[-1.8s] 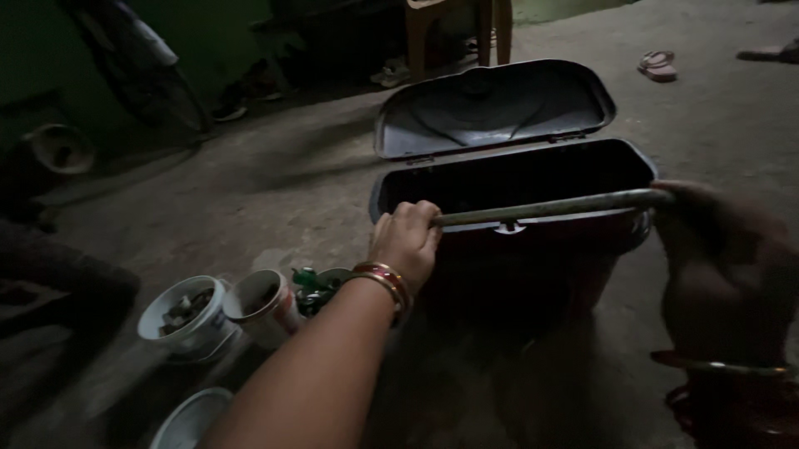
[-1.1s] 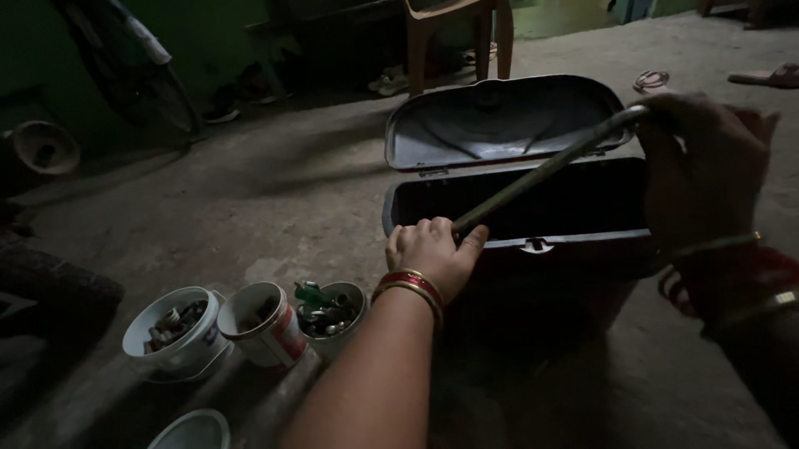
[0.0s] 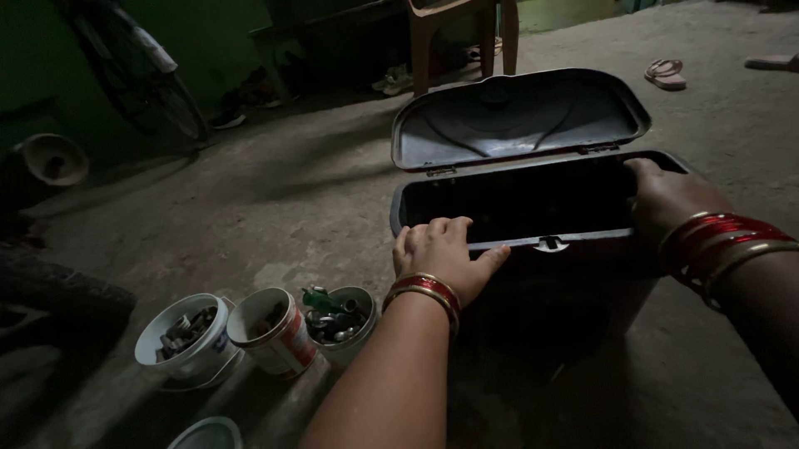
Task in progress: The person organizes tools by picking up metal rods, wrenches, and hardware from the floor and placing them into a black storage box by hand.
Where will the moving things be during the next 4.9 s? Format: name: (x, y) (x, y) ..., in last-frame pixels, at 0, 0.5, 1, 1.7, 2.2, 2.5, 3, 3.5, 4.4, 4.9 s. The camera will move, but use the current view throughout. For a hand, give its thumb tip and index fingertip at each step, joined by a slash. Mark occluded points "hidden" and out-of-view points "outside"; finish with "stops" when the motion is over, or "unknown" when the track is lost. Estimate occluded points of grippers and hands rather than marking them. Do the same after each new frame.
left hand: (505, 249)/(467, 224) (504, 254)/(470, 230) (507, 252)/(476, 230) (507, 251)/(476, 230) (501, 260)/(456, 213) (472, 355)/(431, 278) outside/(298, 434) outside outside outside
right hand: (637, 204)/(633, 166) (632, 213)/(635, 194) (612, 210)/(635, 202) (621, 221)/(640, 204) (614, 279)/(623, 203) (635, 247)/(631, 198) (475, 408)/(444, 338) outside outside outside

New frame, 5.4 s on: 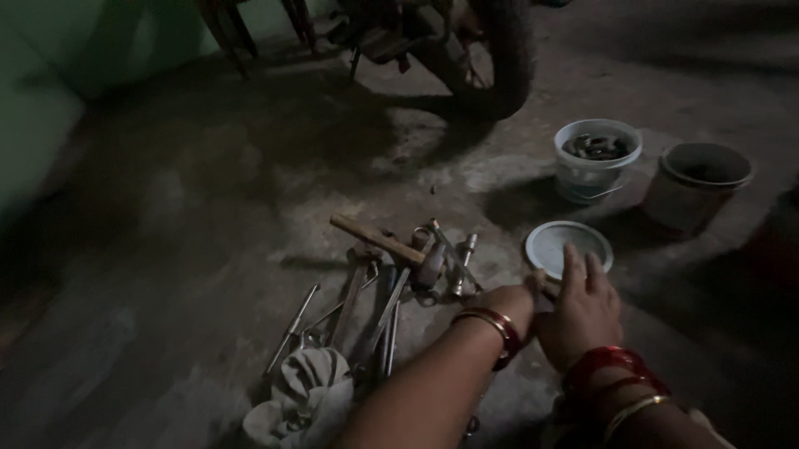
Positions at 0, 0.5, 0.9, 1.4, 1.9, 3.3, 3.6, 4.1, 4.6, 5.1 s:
flat steel tool: (547, 287) (795, 320) outside outside outside hidden hidden hidden hidden hidden
left hand: (525, 296)/(527, 274) outside outside outside outside outside outside outside outside outside
right hand: (542, 322)/(571, 247) outside outside outside outside outside outside outside outside outside

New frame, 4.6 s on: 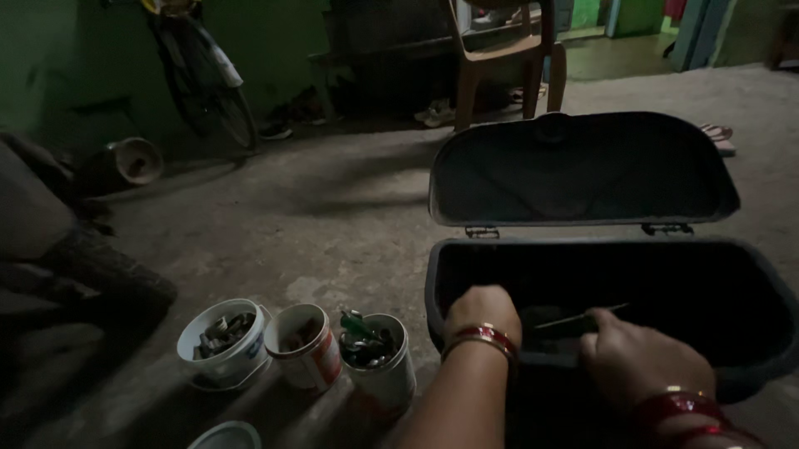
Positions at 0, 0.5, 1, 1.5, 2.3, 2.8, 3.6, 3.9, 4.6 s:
black storage box with hinged lid: (612, 331) (609, 337) (615, 347) (618, 347) (611, 334) (610, 340) (601, 317) (596, 313) (596, 313)
left hand: (498, 315)/(501, 318) (523, 343)/(500, 347) (505, 349)/(484, 341) (506, 350)/(493, 340) (546, 354)/(513, 330) (497, 289)/(476, 241) (577, 290)/(531, 252) (552, 287)/(502, 241) outside/(413, 368)
right hand: (587, 342)/(591, 324) (593, 341)/(599, 349) (600, 363)/(607, 371) (606, 386)/(604, 373) (590, 364)/(603, 361) (596, 334)/(605, 348) (601, 311)/(604, 311) (570, 317)/(587, 284) (542, 428)/(565, 346)

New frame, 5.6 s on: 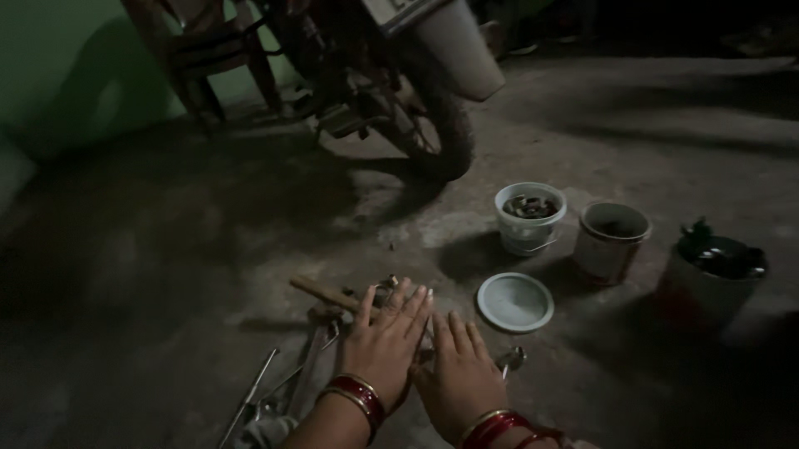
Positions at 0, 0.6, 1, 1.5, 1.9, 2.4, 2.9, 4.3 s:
wooden-handled hammer: (332, 296) (332, 296) (350, 275) (345, 285) (389, 317) (389, 325) (418, 318) outside
left hand: (416, 350)/(428, 297) (389, 369)/(391, 332) (409, 327)/(405, 292) (407, 316)/(397, 288) (457, 348)/(456, 331) (445, 356)/(445, 350) (480, 350)/(483, 332) outside
right hand: (413, 369)/(438, 315) (422, 369)/(434, 312) (432, 359)/(445, 318) (437, 354)/(452, 317) (457, 351)/(462, 323) (459, 350)/(474, 330) (488, 357)/(497, 314) outside

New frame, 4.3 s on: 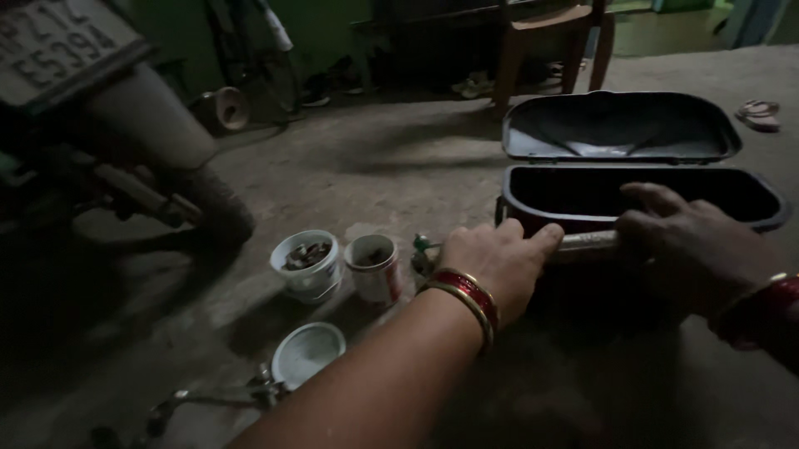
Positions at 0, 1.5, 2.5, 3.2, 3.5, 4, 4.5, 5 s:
left hand: (531, 257)/(554, 232) (603, 220)/(583, 236) (572, 304)/(551, 251) (292, 378)/(286, 334) (236, 431)/(233, 378) outside outside outside
right hand: (650, 270)/(622, 227) (662, 239)/(675, 228) (628, 266)/(676, 231) (405, 387)/(407, 319) (324, 431)/(314, 357) outside/(242, 404) outside/(234, 427) outside/(249, 412)

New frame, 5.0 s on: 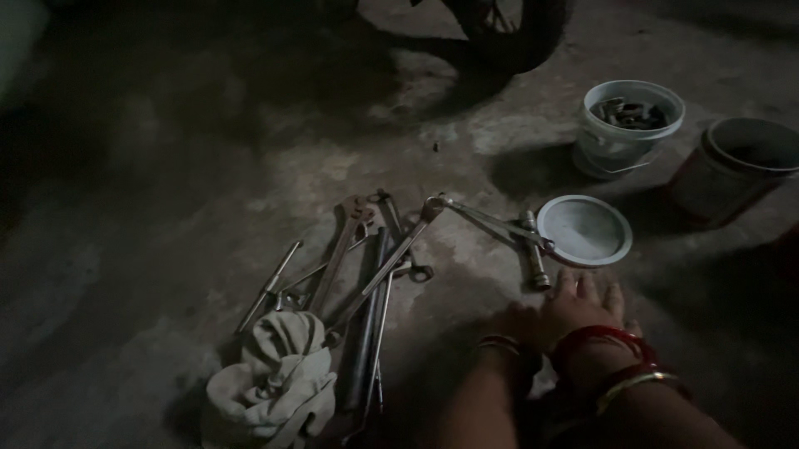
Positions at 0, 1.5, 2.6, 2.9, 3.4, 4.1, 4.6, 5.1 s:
left hand: (540, 350)/(532, 315) outside unknown
right hand: (526, 301)/(564, 267) outside unknown

